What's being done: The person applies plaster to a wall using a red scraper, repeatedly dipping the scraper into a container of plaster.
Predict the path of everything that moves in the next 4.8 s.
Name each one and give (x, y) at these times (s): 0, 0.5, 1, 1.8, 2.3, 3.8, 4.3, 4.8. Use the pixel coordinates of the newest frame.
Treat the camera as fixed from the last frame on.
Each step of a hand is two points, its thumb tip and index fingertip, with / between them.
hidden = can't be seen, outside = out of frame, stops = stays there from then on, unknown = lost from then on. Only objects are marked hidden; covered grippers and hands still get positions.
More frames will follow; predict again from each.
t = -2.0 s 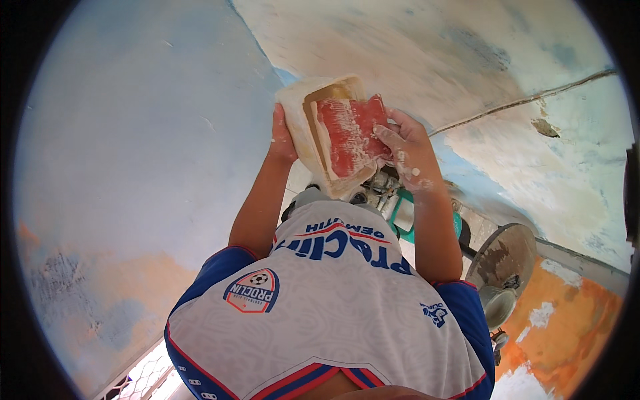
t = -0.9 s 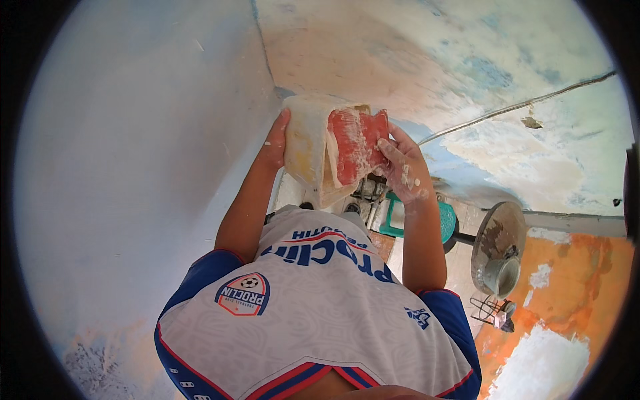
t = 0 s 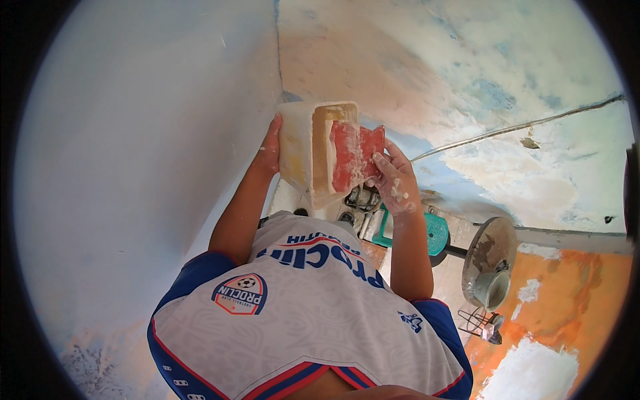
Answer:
cream plastic plaster tub: (318, 153) (318, 153) (321, 156) (316, 160) (327, 159) (324, 151) (308, 155) (278, 167)
red plaster scraper: (357, 154) (353, 137) (352, 132) (372, 129) (388, 120) (400, 143) (384, 123) (410, 149)
left hand: (277, 112)/(306, 114) (280, 112)/(314, 115) (289, 109)/(320, 116) (297, 111)/(316, 126) (304, 109)/(326, 121) (289, 140)/(318, 135) (270, 148)/(297, 142) (244, 153)/(268, 148)
right hand: (376, 152)/(371, 136) (374, 137)/(372, 121) (373, 135)/(376, 114) (393, 128)/(391, 110) (413, 119)/(406, 99) (413, 147)/(408, 124) (397, 133)/(394, 113) (408, 156)/(411, 155)

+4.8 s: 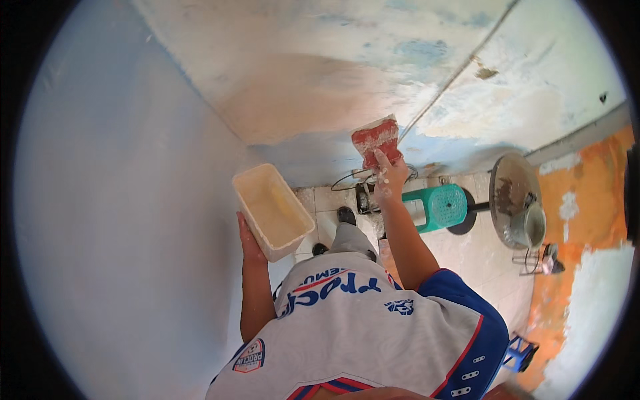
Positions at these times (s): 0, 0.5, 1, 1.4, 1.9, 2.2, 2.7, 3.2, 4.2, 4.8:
cream plastic plaster tub: (272, 212) (266, 217) (258, 223) (263, 219) (258, 222) (260, 223) (258, 229) (260, 225) (263, 227) (269, 231)
red plaster scraper: (377, 142) (402, 104) (400, 106) (382, 116) (402, 104) (318, 119) (320, 124) (334, 120) (359, 107) (364, 98)
left hand: (238, 213)/(257, 199) (235, 217)/(252, 206) (229, 227)/(246, 213) (233, 222)/(250, 209) (229, 228)/(246, 214) (231, 228)/(248, 214) (228, 235)/(245, 220) (229, 232)/(246, 216) (231, 235)/(247, 219) (234, 238)/(251, 223)
right hand: (378, 149)/(382, 147) (389, 107)/(404, 97) (388, 116)/(401, 106) (373, 121)/(386, 106) (392, 114)/(404, 100) (315, 126)/(314, 109) (319, 131)/(321, 113) (333, 122)/(337, 109) (354, 118)/(359, 104) (364, 113)/(369, 101)

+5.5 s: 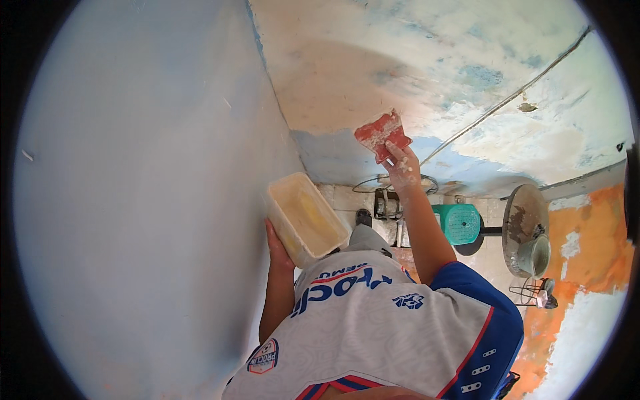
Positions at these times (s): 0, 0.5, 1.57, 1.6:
cream plastic plaster tub: (305, 219) (325, 191) (367, 175) (368, 173)
red plaster scraper: (382, 136) (393, 158) (468, 105) (468, 105)
left hand: (266, 220)/(286, 208) (282, 187)/(308, 178) (309, 160)/(337, 142) (310, 161)/(338, 142)
right hand: (389, 142)/(389, 139) (406, 166)/(401, 156) (486, 116)/(483, 94) (487, 114)/(484, 90)

